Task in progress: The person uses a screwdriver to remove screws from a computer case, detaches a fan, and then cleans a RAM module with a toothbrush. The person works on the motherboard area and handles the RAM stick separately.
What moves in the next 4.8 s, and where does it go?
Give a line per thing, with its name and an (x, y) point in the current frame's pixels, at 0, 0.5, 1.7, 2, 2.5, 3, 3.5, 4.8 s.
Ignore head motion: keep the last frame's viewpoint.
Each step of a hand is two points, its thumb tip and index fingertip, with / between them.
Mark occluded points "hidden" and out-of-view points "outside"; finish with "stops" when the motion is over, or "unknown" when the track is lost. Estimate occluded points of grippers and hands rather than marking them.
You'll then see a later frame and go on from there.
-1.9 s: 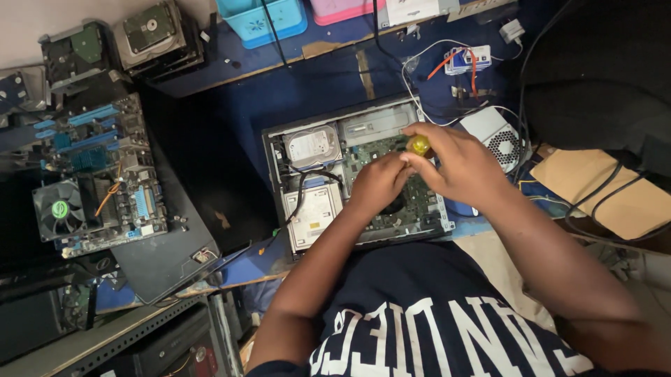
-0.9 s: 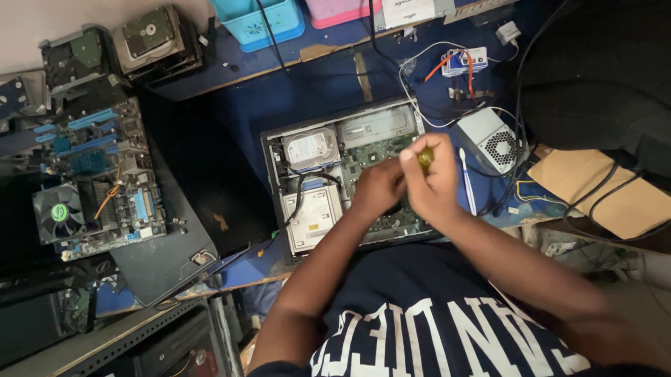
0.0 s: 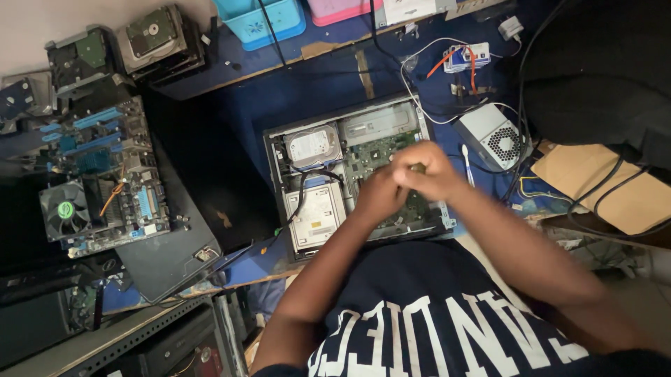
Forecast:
yellow-handled screwdriver: (415, 170) (425, 170) (418, 167) (417, 143) (437, 128) (421, 131) (425, 128) (362, 175)
left hand: (408, 184)/(410, 173) (411, 181)/(413, 169) (418, 176)/(420, 165) (418, 161)/(412, 149) (429, 151)/(433, 124) (418, 143)/(419, 126) (417, 146)/(415, 131) (386, 176)/(381, 165)
right hand: (395, 174)/(403, 180) (397, 166)/(414, 172) (418, 142)/(438, 169) (401, 132)/(408, 129) (442, 134)/(442, 113) (428, 135)/(422, 120) (433, 131)/(428, 109) (418, 170)/(402, 128)

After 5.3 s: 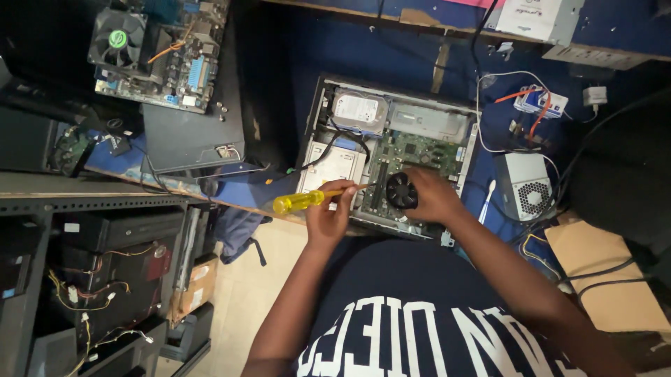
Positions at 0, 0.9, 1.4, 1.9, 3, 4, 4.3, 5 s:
yellow-handled screwdriver: (312, 198) (326, 194) (334, 192) (327, 209) (497, 254) (478, 265) (478, 266) (463, 249)
black CPU cooler fan: (402, 191) outside hidden hidden hidden hidden hidden hidden
left hand: (353, 189)/(352, 184) (367, 194)/(366, 187) (372, 195)/(370, 190) (367, 208)/(366, 202) (466, 253)/(481, 245) (452, 255)/(462, 251) (450, 255)/(460, 251) (449, 252)/(466, 249)
right hand: (404, 212)/(402, 167) outside unknown

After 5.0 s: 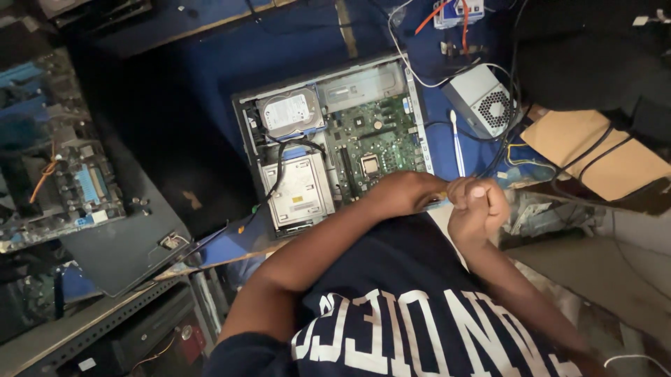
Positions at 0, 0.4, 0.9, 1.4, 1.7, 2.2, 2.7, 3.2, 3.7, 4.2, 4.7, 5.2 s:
yellow-handled screwdriver: (446, 193) (442, 191) (449, 184) (450, 187) (455, 179) (445, 184) (450, 180) (448, 177) (379, 195) (315, 238) (297, 265) (303, 241)
left hand: (435, 200)/(450, 190) (441, 197)/(441, 187) (444, 189)/(436, 178) (445, 190)/(453, 179) (447, 186)/(452, 178) (447, 186)/(450, 177) (444, 188)/(448, 178) (442, 190)/(441, 180) (409, 198)/(415, 192) (355, 223)/(357, 214) (327, 244)/(326, 236) (329, 229)/(328, 220)
right hand: (476, 188)/(468, 198) (466, 178)/(481, 199) (446, 184)/(467, 180) (457, 205)/(473, 184) (461, 205)/(474, 178) (454, 207)/(455, 184) (459, 202)/(472, 183) (498, 201)/(496, 176) (449, 179)/(437, 177) (394, 168)/(385, 167) (208, 184)/(200, 178) (248, 216)/(221, 204)

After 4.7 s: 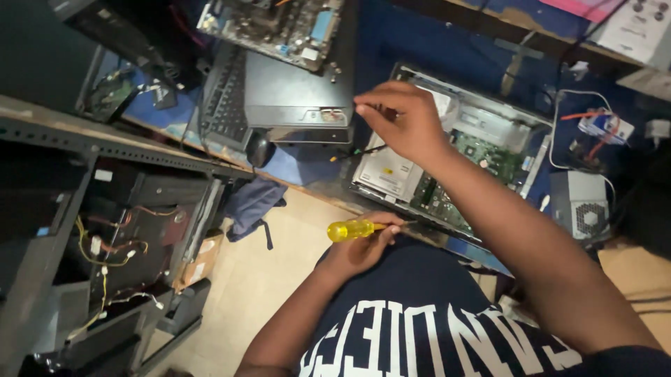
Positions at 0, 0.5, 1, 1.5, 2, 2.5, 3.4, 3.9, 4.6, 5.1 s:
yellow-handled screwdriver: (356, 229) (377, 214) (462, 194) (453, 205) (453, 208) (453, 223) (453, 215) (457, 224) (445, 224) (438, 224)
left hand: (396, 230)/(398, 223) (408, 220)/(411, 212) (442, 213)/(442, 203) (432, 218)/(436, 209) (430, 221)/(434, 214) (431, 227)/(437, 222) (441, 222)/(445, 210) (442, 227)/(455, 222) (443, 227)/(447, 219) (431, 225)/(448, 218)
right hand: (364, 112)/(362, 103) (394, 154)/(382, 131) (460, 205)/(461, 182) (452, 213)/(453, 195) (451, 217)/(452, 198) (469, 220)/(455, 219) (459, 227)/(466, 211) (477, 245)/(463, 226) (473, 247)/(474, 224) (505, 240)/(502, 213)

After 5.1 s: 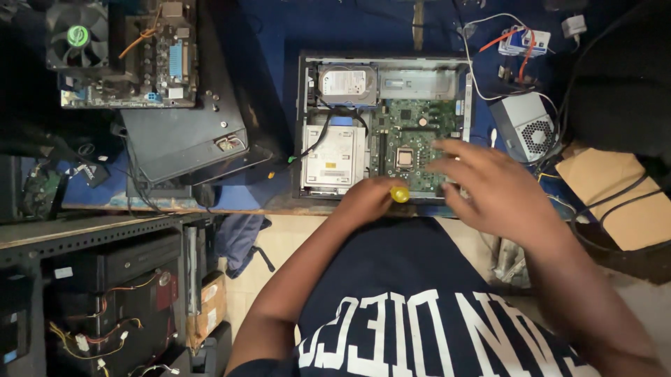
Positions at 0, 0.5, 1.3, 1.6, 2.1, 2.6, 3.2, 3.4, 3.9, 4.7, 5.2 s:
yellow-handled screwdriver: (398, 194) (386, 197) (397, 193) (381, 195) (396, 193) (345, 201) (340, 207) (347, 202) (348, 199) (342, 212) (328, 238)
left hand: (392, 197)/(405, 184) (384, 202)/(399, 189) (391, 198)/(396, 189) (388, 199)/(396, 191) (387, 196)/(386, 189) (376, 196)/(370, 193) (365, 200)/(361, 198) (370, 201)/(365, 200) (372, 201)/(367, 201) (383, 201)/(378, 197) (371, 217)/(362, 214)
right hand: (447, 192)/(433, 167) (439, 205)/(437, 189) (430, 182)/(408, 156) (436, 199)/(426, 175) (432, 199)/(427, 184) (415, 197)/(410, 186) (418, 199)/(414, 195) (415, 201)/(411, 198) (415, 202)/(411, 198) (393, 187)/(384, 189) (375, 152)/(376, 148)

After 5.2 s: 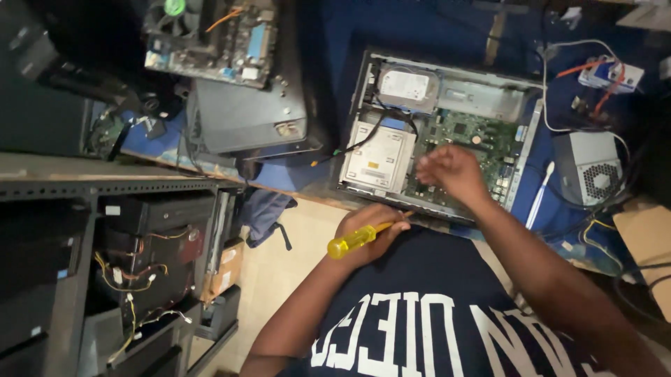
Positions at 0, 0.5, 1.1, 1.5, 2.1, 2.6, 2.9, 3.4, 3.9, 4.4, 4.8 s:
yellow-handled screwdriver: (361, 238) (355, 241) (411, 167) (503, 119) (488, 113) (483, 114) (481, 118) (469, 127) (480, 110) (476, 102) hidden
left hand: (407, 227)/(400, 222) (395, 229)/(387, 225) (417, 187)/(416, 170) (474, 137)/(473, 127) (461, 135)/(465, 126) (461, 138)/(459, 132) (457, 138)/(456, 131) (459, 144)/(458, 135) (465, 134)/(461, 129) (469, 123)/(469, 114) (470, 124)/(466, 120)
right hand: (423, 160)/(425, 156) (301, 106)/(307, 100) (404, 189)/(387, 159) (486, 133)/(502, 105) (479, 123)/(493, 100) (474, 125)/(487, 101) (467, 124)/(477, 109) (484, 103)/(474, 125) (475, 110)/(496, 111) (483, 119)/(496, 88) (482, 128)/(473, 119)

